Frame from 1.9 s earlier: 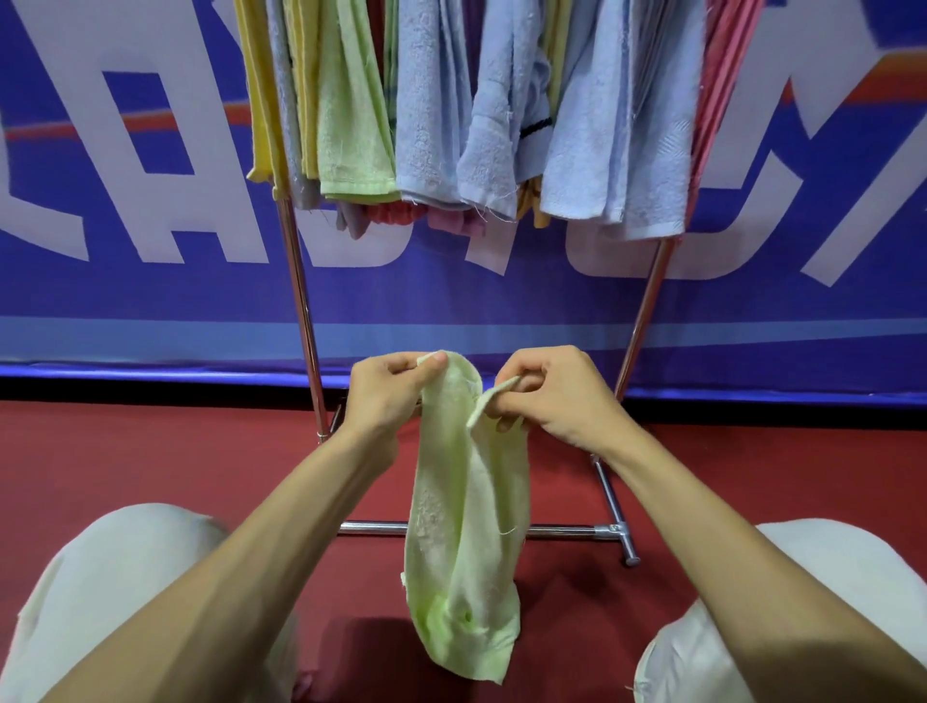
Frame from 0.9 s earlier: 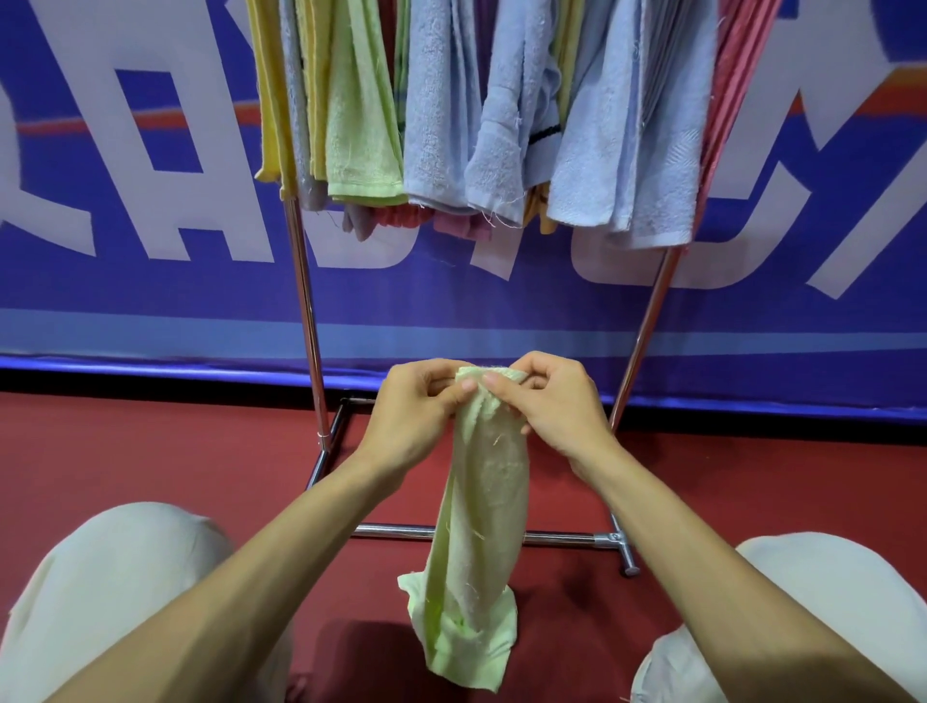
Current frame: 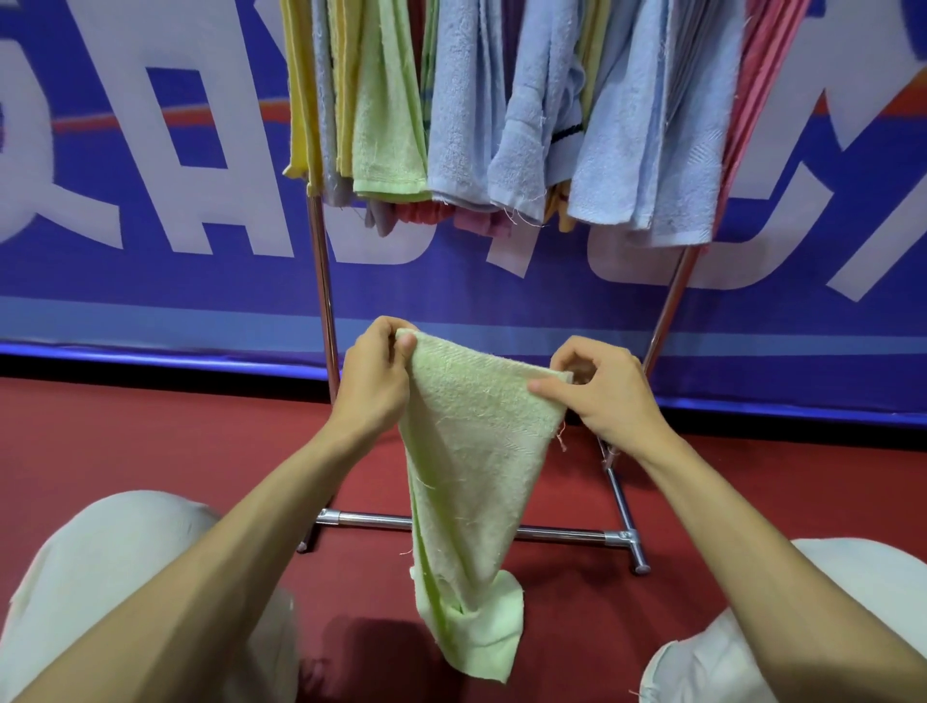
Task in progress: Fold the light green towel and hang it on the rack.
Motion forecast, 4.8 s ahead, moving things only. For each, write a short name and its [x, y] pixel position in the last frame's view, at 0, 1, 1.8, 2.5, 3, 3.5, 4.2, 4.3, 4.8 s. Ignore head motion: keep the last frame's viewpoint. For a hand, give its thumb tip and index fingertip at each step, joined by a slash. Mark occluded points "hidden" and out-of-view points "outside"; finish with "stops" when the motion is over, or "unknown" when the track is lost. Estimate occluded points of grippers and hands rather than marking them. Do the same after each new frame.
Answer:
light green towel: [468, 496] [480, 506] [522, 374] [564, 200] [587, 207] [562, 260] [563, 292] [572, 296] [553, 321]
left hand: [404, 327]/[416, 334] [435, 345]/[440, 349] outside/[453, 0] outside outside outside outside outside outside
right hand: [528, 383]/[550, 381] [563, 381]/[572, 363] [675, 16]/outside outside outside outside outside outside outside

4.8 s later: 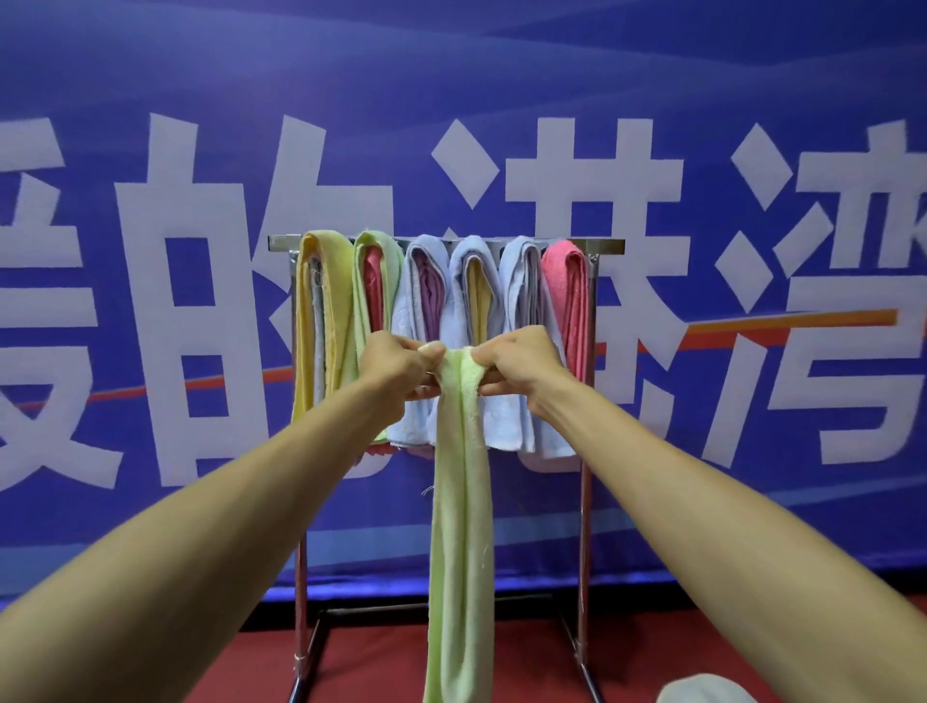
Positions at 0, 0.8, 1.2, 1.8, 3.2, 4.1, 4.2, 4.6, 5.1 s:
light green towel: [462, 536] [462, 559] [459, 564] [475, 565] [451, 584] [469, 518] [477, 514] [494, 531] [474, 519]
left hand: [443, 350]/[439, 362] [452, 377]/[423, 344] [407, 401]/[416, 341] [451, 393]/[435, 385] [435, 353]/[425, 355] [438, 314]/[446, 310] [438, 306]/[448, 301] [397, 362]/[405, 353] [438, 420]/[455, 426]
right hand: [480, 366]/[475, 369] [444, 356]/[454, 372] [452, 363]/[460, 367] [481, 360]/[463, 372] [471, 351]/[459, 351] [472, 398]/[461, 424] [479, 416]/[468, 436] [474, 417]/[471, 438] [487, 353]/[478, 364]

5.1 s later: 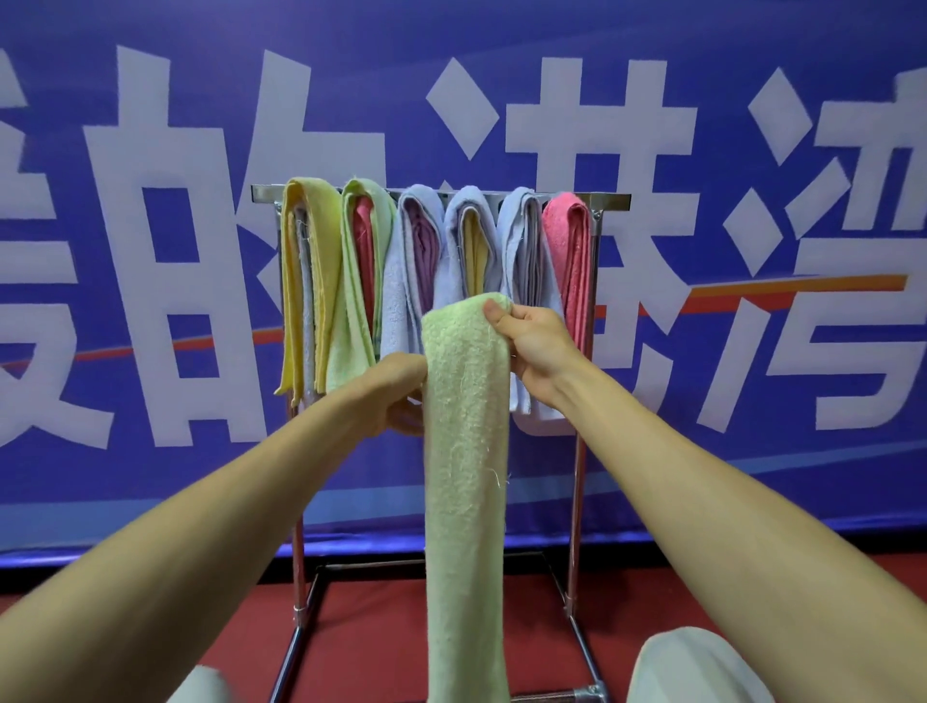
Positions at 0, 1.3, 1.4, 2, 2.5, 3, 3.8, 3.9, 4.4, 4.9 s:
light green towel: [466, 478] [464, 441] [457, 443] [486, 442] [517, 387] [561, 304] [563, 258] [565, 251] [535, 297] [559, 309]
left hand: [430, 378]/[447, 385] [453, 301]/[446, 313] [443, 304]/[436, 315] [454, 315]/[464, 318] [538, 254]/[536, 287] [583, 240]/[579, 269] [570, 176]/[580, 191] [562, 171]/[572, 188] [538, 213]/[544, 216] [557, 257]/[564, 252]
right hand: [482, 308]/[472, 319] [476, 344]/[455, 373] [466, 347]/[451, 373] [487, 307]/[482, 305] [572, 274]/[581, 308] [605, 258]/[576, 262] [631, 196]/[640, 197] [618, 180]/[620, 182] [587, 226]/[587, 220] [577, 243]/[580, 237]

